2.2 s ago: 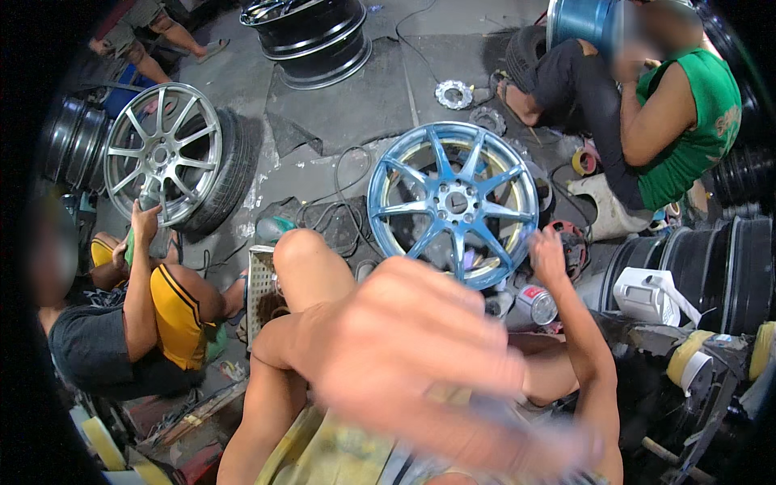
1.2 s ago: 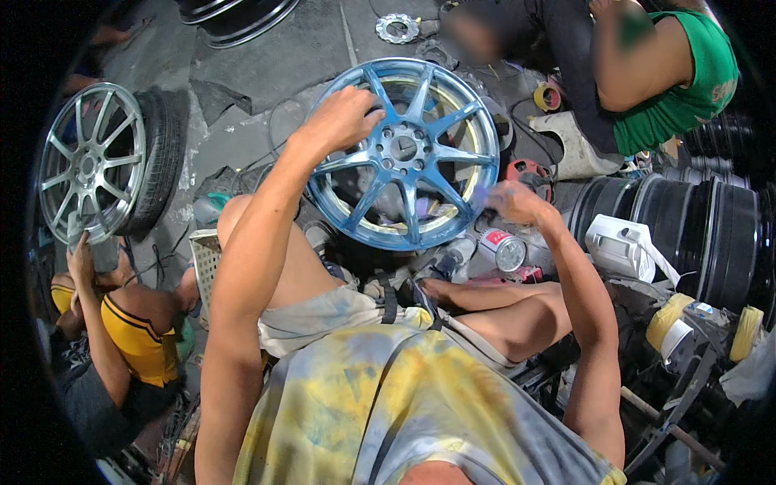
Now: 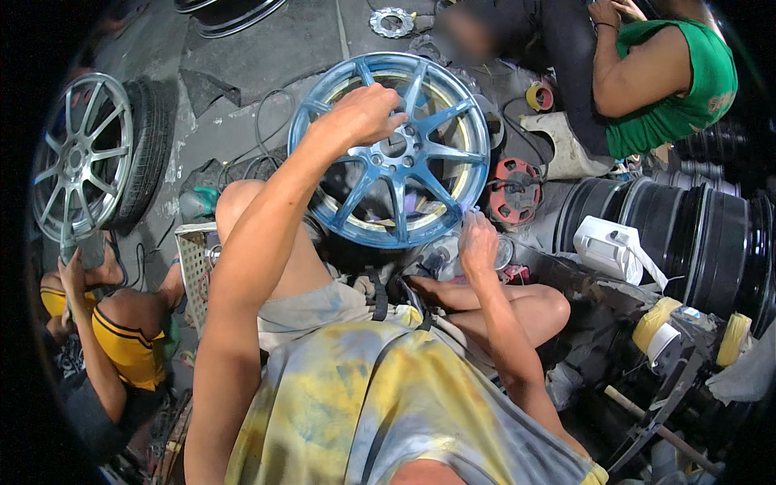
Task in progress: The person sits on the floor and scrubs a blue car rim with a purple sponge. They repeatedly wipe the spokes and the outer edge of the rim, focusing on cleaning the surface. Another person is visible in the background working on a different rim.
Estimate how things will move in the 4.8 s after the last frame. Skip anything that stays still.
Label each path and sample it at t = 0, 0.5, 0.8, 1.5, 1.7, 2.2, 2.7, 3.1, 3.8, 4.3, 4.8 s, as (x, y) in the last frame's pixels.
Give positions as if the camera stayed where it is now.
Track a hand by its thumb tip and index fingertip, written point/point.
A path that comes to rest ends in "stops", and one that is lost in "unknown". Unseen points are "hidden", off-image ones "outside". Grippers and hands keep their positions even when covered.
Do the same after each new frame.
purple sponge: (469, 218) (468, 211) (471, 210) (482, 121) (480, 134) (483, 125) (479, 115) (471, 127) (470, 122) (508, 184) (505, 142)
left hand: (403, 119)/(393, 115) (384, 118)/(376, 113) (408, 112)/(396, 109) (369, 123)/(357, 117) (356, 125)/(345, 120) (353, 116)/(341, 111) (360, 121)/(346, 116) (361, 115)/(352, 110) (357, 113)/(345, 108) (355, 111)/(345, 104) (361, 140)/(353, 129)
right hand: (469, 224)/(470, 213) (466, 220)/(467, 220) (468, 219)/(471, 219) (488, 129)/(481, 118) (490, 141)/(480, 129) (485, 128)/(478, 123) (485, 124)/(480, 116) (484, 134)/(478, 128) (480, 131)/(473, 121) (509, 194)/(510, 189) (491, 146)/(505, 138)

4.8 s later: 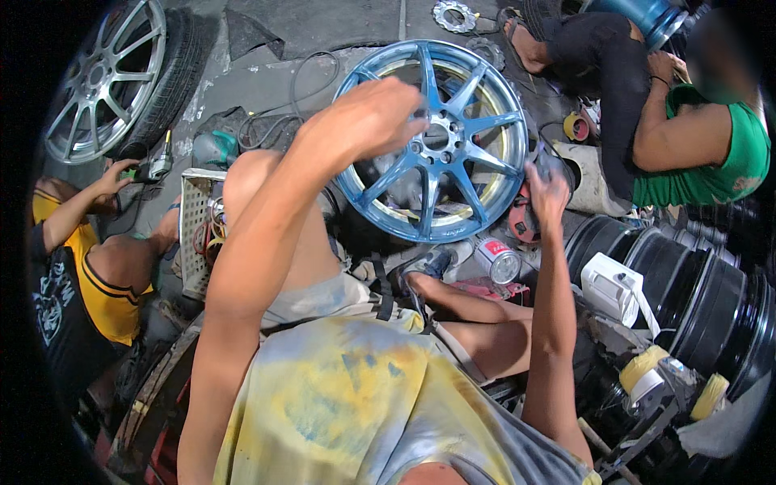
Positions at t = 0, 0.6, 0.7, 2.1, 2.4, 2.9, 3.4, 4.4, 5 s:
purple sponge: (542, 164) (505, 51) (506, 58) (437, 238) (491, 231) (479, 174) (453, 208) (420, 226) (417, 220)
left hand: (420, 125)/(411, 112) (383, 114)/(377, 102) (384, 112)/(378, 99) (416, 124)/(400, 107) (408, 120)/(392, 106) (338, 143)/(321, 144) (359, 84)/(333, 91) (357, 94)/(336, 116) (359, 95)/(339, 113)
right hand: (529, 165)/(542, 160) (489, 81)/(511, 48) (493, 87)/(514, 58) (432, 257)/(439, 247) (486, 241)/(488, 234) (474, 179)/(470, 191) (451, 218)/(457, 213) (415, 227)/(418, 218) (410, 217)/(415, 222)

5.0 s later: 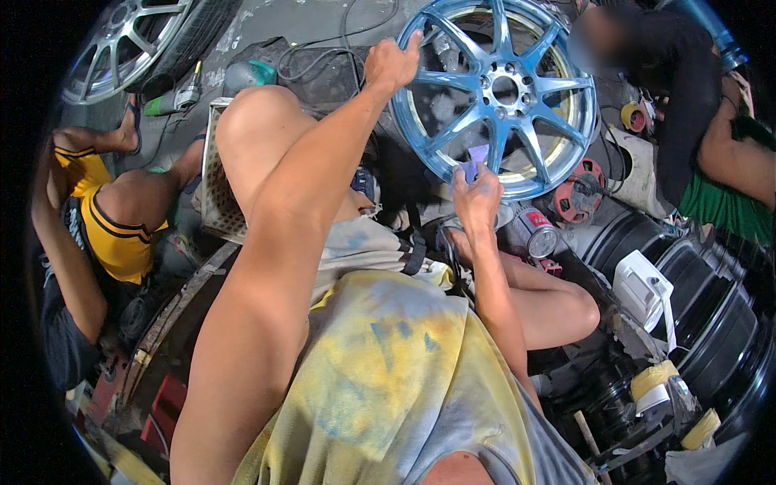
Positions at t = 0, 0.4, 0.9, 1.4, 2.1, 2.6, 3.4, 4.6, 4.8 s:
purple sponge: (468, 173) (463, 180) (476, 183) (469, 178) (471, 186) (469, 173) (461, 175) (447, 173) (474, 195)
right hand: (462, 169)/(465, 175) (459, 173)/(464, 178) (473, 181)/(474, 174) (467, 179)/(468, 171) (464, 179)/(469, 182) (465, 172)/(469, 173) (461, 175)/(456, 167) (453, 175)/(448, 166) (466, 192)/(463, 181)

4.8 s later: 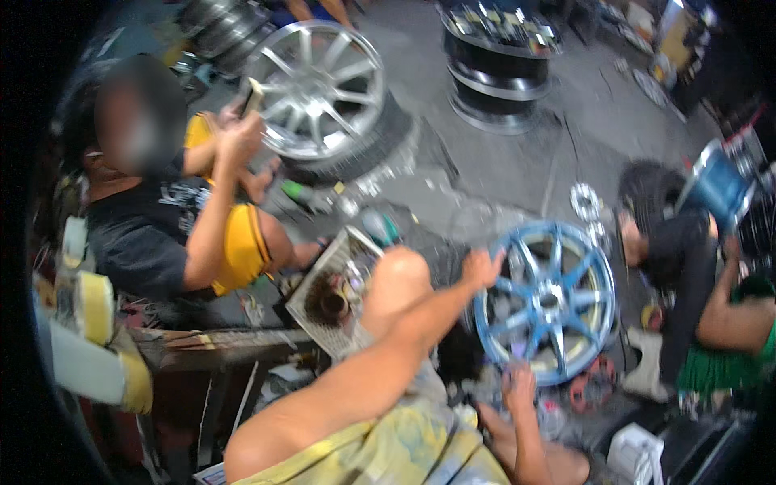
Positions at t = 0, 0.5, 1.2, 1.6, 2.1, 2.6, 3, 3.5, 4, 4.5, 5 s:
purple sponge: (506, 373) (497, 359) (494, 348) (498, 338) (515, 351) (489, 347) (490, 344) (489, 340) (498, 339) (522, 356) (498, 352)
right hand: (501, 370)/(500, 362) (498, 368)/(494, 356) (499, 358)/(495, 348) (499, 349)/(494, 341) (509, 354)/(507, 347) (493, 351)/(490, 345) (491, 353)/(488, 346) (492, 347)/(489, 341) (493, 350)/(492, 343) (518, 355)/(521, 354) (489, 355)/(495, 349)

